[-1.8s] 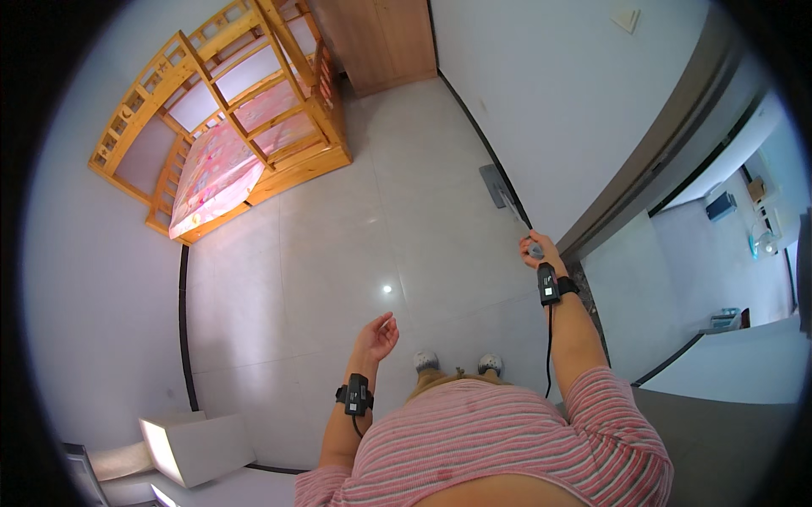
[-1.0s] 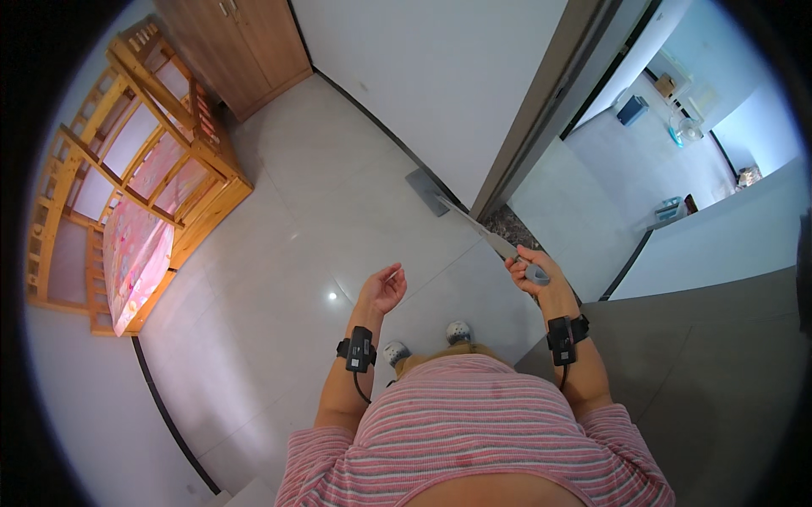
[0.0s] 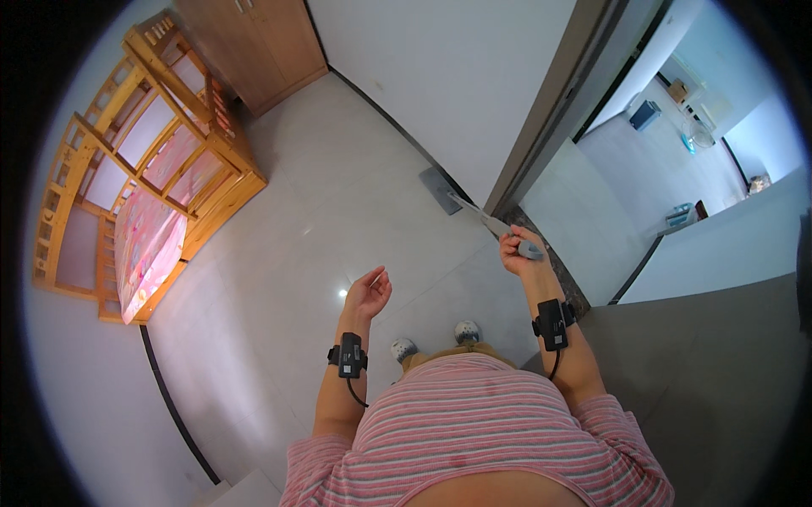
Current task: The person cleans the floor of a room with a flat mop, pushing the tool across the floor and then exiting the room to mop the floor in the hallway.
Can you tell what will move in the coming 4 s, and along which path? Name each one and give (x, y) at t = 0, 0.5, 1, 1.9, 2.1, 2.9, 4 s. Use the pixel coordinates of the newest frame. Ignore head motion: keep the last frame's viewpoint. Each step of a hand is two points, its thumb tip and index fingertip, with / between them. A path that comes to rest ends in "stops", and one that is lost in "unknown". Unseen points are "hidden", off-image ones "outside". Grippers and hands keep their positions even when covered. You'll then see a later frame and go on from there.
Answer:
gray flat mop: (472, 212) (473, 220) (471, 205) (459, 222) (457, 223) (470, 238) (456, 251)
left hand: (375, 271)/(382, 269) (383, 275)/(390, 273) (384, 284)/(390, 282) (385, 276)/(391, 273) (383, 284)/(391, 282) (388, 290)/(395, 288) (391, 304)/(398, 302)
right hand: (514, 228)/(514, 233) (529, 256)/(529, 263) (523, 232)/(523, 244) (516, 261)/(518, 268) (505, 260)/(507, 267) (483, 264)/(487, 274) (470, 281)/(471, 290)

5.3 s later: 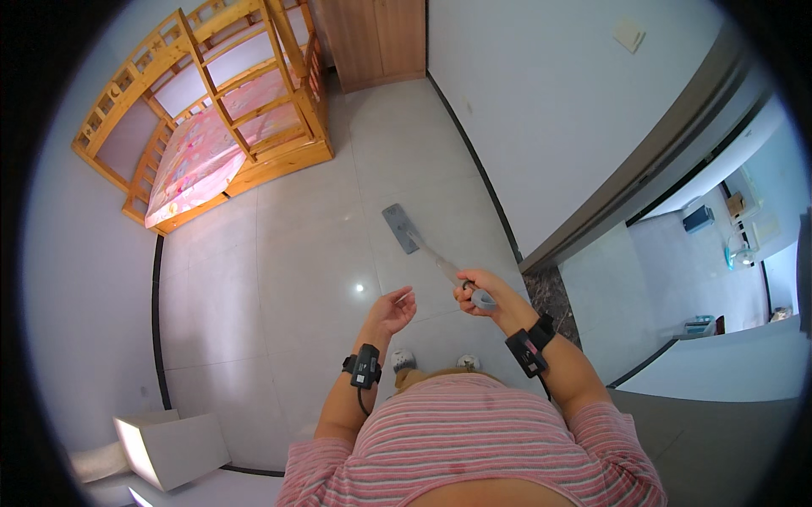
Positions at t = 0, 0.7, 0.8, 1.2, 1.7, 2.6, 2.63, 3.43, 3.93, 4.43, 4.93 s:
gray flat mop: (431, 253) (440, 254) (439, 260) (427, 269) (427, 247) (414, 250) (412, 249) (415, 250) (430, 227) (414, 190) (388, 163)
left hand: (402, 291)/(410, 289) (406, 308)/(412, 307) (406, 311)/(414, 309) (410, 294)/(417, 293) (411, 283)/(420, 281) (411, 277)/(419, 276) (411, 277)/(419, 276) (421, 276)/(429, 275) (422, 279)/(429, 278) (416, 235)/(423, 234) (392, 234)/(398, 232)
right hand: (466, 275)/(475, 288) (462, 269)/(470, 281) (458, 283)/(467, 294) (465, 286)/(463, 295) (462, 262)/(468, 274) (447, 282)/(448, 287) (445, 280)/(447, 285) (470, 279)/(468, 283) (490, 251)/(487, 254) (486, 204)/(483, 207) (446, 165)/(446, 168)

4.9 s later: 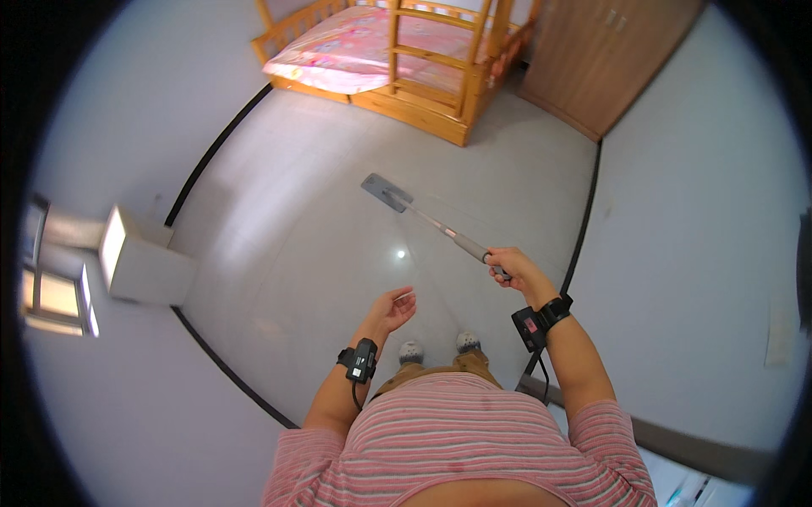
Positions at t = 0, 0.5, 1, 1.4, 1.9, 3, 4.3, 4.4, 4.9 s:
gray flat mop: (435, 224) (407, 168) (372, 203) (364, 201) (344, 186) (313, 231) (307, 328) (299, 316) (282, 309)
left hand: (405, 291)/(411, 291) (371, 300)/(378, 295) (349, 288)/(357, 283) (340, 302)/(346, 297) (327, 300)/(334, 294) (325, 243)/(329, 248) (313, 373)/(326, 374) (305, 357)/(317, 357) (294, 350)/(301, 353)
right hand: (490, 259)/(488, 261) (436, 189)/(437, 190) (424, 229)/(423, 229) (399, 223)/(400, 224) (365, 203)/(369, 207) (426, 264)/(416, 266) (396, 316)/(391, 327) (399, 313)/(393, 322) (393, 326)/(387, 335)

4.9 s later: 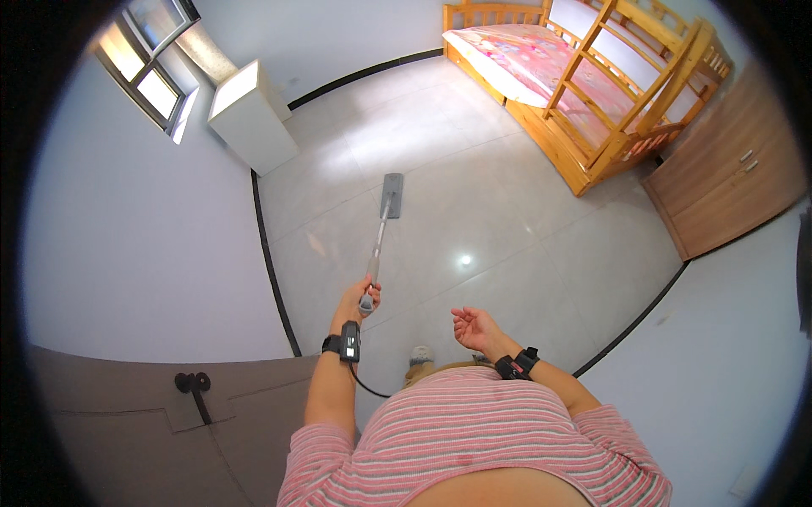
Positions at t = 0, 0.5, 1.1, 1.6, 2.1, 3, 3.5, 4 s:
gray flat mop: (381, 237) (361, 272) (378, 233) (373, 237) (372, 259) (425, 224) (432, 213) (408, 246)
left hand: (368, 275)/(371, 282) (342, 338)/(340, 331) (375, 291)/(372, 287) (352, 284)/(351, 285) (320, 309)/(321, 304) (405, 269)/(406, 270) (424, 261)/(422, 266) (368, 292)/(372, 298)
right hand: (465, 308)/(455, 312) (440, 312)/(431, 316) (456, 308)/(446, 312) (466, 304)/(458, 308) (455, 301)/(447, 306) (469, 307)/(459, 309) (491, 314)/(482, 314) (470, 303)/(463, 304)

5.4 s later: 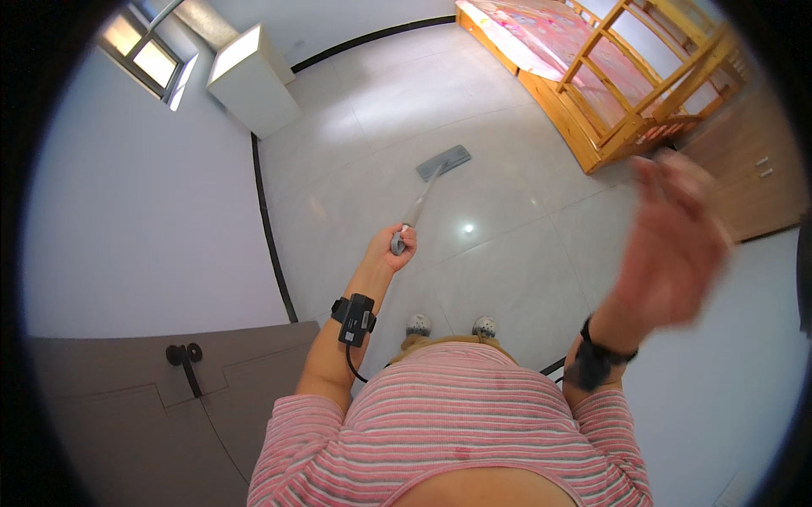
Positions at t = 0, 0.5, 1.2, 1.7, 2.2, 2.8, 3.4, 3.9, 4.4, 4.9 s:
gray flat mop: (421, 198) (425, 199) (427, 195) (427, 198) (422, 196) (432, 194) (431, 193) (427, 191) (435, 191) (434, 147)
left hand: (402, 224)/(404, 228) (406, 225)/(408, 229) (408, 224)/(410, 229) (407, 227)/(409, 231) (409, 225)/(410, 230) (407, 225)/(408, 230) (409, 226)/(409, 228) (412, 218)/(410, 220) (414, 242)/(410, 246) (360, 234)/(350, 243)

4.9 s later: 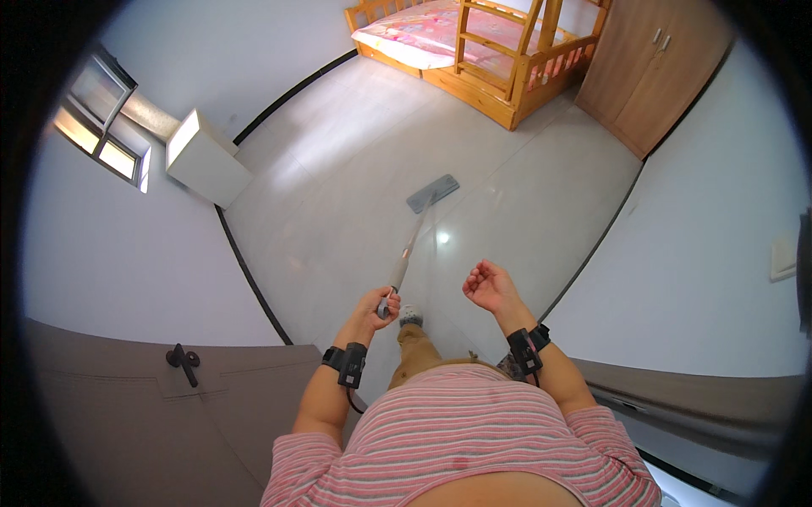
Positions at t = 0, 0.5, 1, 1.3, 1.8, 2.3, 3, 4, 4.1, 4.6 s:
gray flat mop: (412, 241) (422, 216) (411, 224) (415, 257) (427, 230) (432, 214) (440, 243) (471, 252) (475, 253) (485, 228)
left hand: (391, 289)/(390, 295) (409, 249)/(407, 251) (389, 267)/(389, 270) (379, 306)/(378, 312) (404, 268)/(403, 272) (418, 255)/(417, 254) (404, 279)/(405, 279) (453, 292)/(459, 294) (451, 292)/(459, 294) (403, 279)/(411, 278)
right hand: (483, 262)/(483, 268) (487, 269)/(487, 277) (481, 273)/(480, 279) (469, 272)/(469, 278) (479, 278)/(478, 282) (484, 282)/(483, 286) (469, 280)/(469, 283) (454, 284)/(447, 288) (454, 281)/(447, 284) (479, 253)/(479, 259)

